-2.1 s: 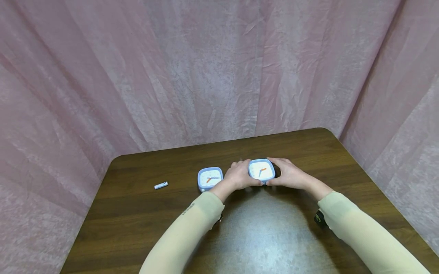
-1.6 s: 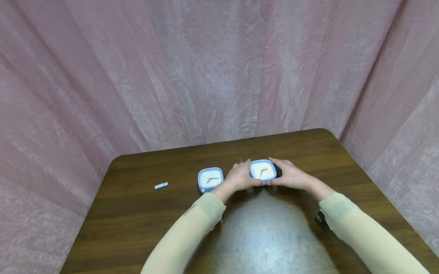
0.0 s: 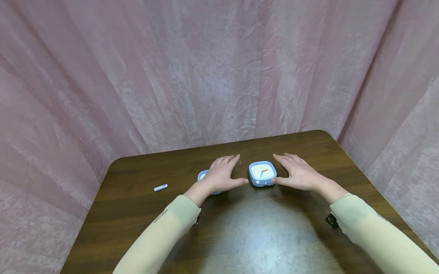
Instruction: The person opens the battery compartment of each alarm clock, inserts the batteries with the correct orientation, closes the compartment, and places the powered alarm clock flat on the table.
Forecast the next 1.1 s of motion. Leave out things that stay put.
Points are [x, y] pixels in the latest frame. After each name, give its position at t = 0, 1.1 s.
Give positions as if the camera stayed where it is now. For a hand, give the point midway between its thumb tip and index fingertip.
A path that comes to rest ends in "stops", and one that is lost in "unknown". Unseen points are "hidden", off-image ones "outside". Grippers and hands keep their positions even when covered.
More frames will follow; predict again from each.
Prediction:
right hand: [270, 166] [243, 167]

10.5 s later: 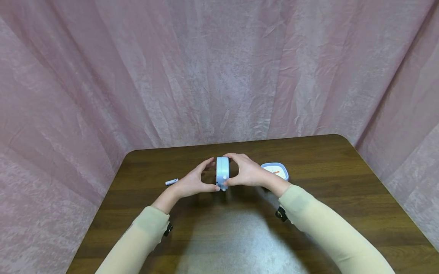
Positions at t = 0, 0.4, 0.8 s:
light blue alarm clock: [222, 173] [222, 167] [222, 163]
right hand: [221, 170] [223, 163] [224, 160]

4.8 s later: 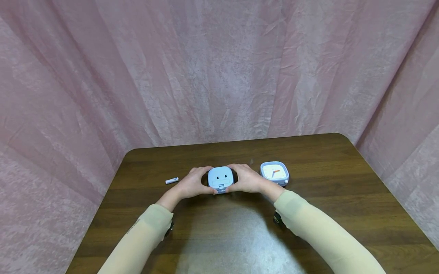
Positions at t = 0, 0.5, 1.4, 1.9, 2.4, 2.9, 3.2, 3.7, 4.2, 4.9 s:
right hand: [224, 177] [224, 177] [225, 178] [225, 178] [225, 178] [223, 175] [221, 175] [219, 182] stops

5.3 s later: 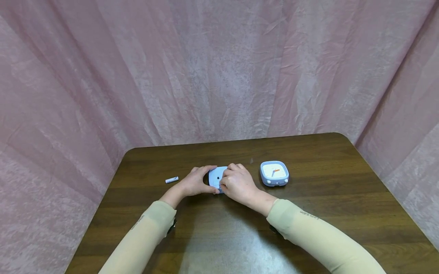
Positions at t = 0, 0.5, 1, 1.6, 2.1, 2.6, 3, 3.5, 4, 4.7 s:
light blue battery cover: [217, 183] [217, 183] [217, 183] [217, 181] [222, 180] [232, 184] [240, 188] [245, 199] [245, 200] [248, 202]
right hand: [220, 184] [220, 185] [219, 183] [219, 181] [224, 177] [235, 178] [243, 187] [247, 197] stops

